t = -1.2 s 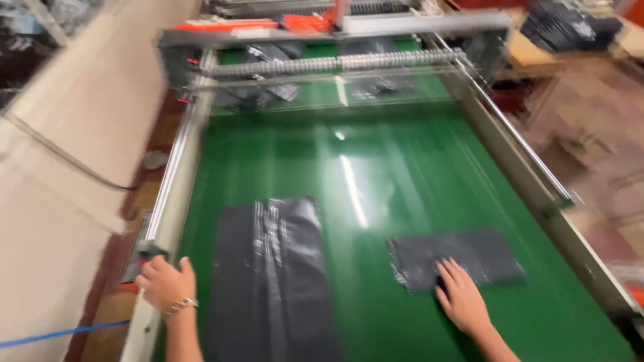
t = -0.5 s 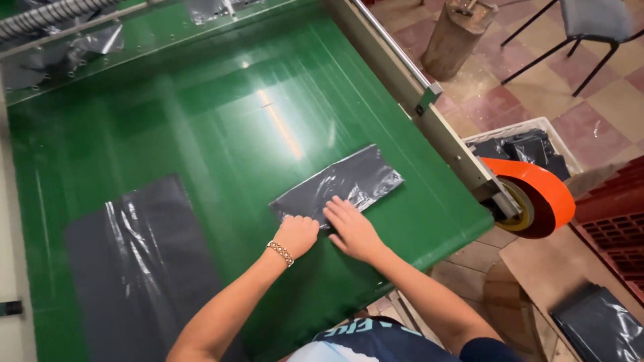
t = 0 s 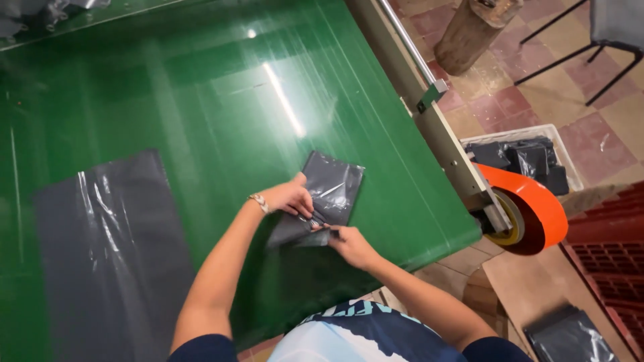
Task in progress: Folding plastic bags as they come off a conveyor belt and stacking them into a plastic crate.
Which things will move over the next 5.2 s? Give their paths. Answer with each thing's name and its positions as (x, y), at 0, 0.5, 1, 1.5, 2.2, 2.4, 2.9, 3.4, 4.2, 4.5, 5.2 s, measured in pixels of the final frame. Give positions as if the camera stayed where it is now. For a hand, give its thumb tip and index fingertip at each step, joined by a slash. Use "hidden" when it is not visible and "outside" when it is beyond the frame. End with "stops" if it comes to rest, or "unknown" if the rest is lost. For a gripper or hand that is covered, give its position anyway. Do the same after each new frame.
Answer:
dark gray plastic bag: (324, 199) (330, 188) (321, 190) stops
dark gray plastic bag: (116, 261) (116, 261) (106, 300) (82, 317) (97, 233) (89, 237) (63, 229) outside (26, 268) (26, 268) (77, 281)
left hand: (305, 177)/(312, 207) (306, 185)/(293, 188) (170, 289)/(146, 279) (172, 279)/(161, 254) (54, 231)/(63, 233) (57, 234)/(59, 238) (94, 232)/(88, 226) outside/(57, 232) unknown
right hand: (330, 238)/(317, 234) (355, 193)/(352, 196) outside outside (127, 166)/(142, 165) (130, 163)/(147, 153) (138, 172)/(154, 156) (143, 240)/(127, 233) unknown

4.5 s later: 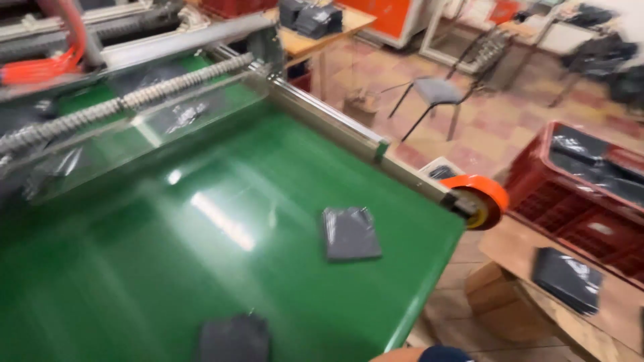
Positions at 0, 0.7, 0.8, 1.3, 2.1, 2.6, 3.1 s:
dark gray plastic bag: (350, 234) (350, 234) (350, 234) (350, 234) (359, 240) (365, 244) hidden
dark gray plastic bag: (234, 341) outside outside (316, 333) (375, 207) (383, 213) (564, 286)
left hand: (253, 358)/(257, 349) outside outside (268, 348)/(262, 345) (331, 221)/(320, 226) (350, 221)/(339, 215) (466, 300)/(470, 284)
right hand: outside (268, 357)/outside (274, 358)/(267, 361) (310, 344)/(309, 313) (362, 221)/(367, 202) (368, 230)/(374, 202) (471, 305)/(467, 284)

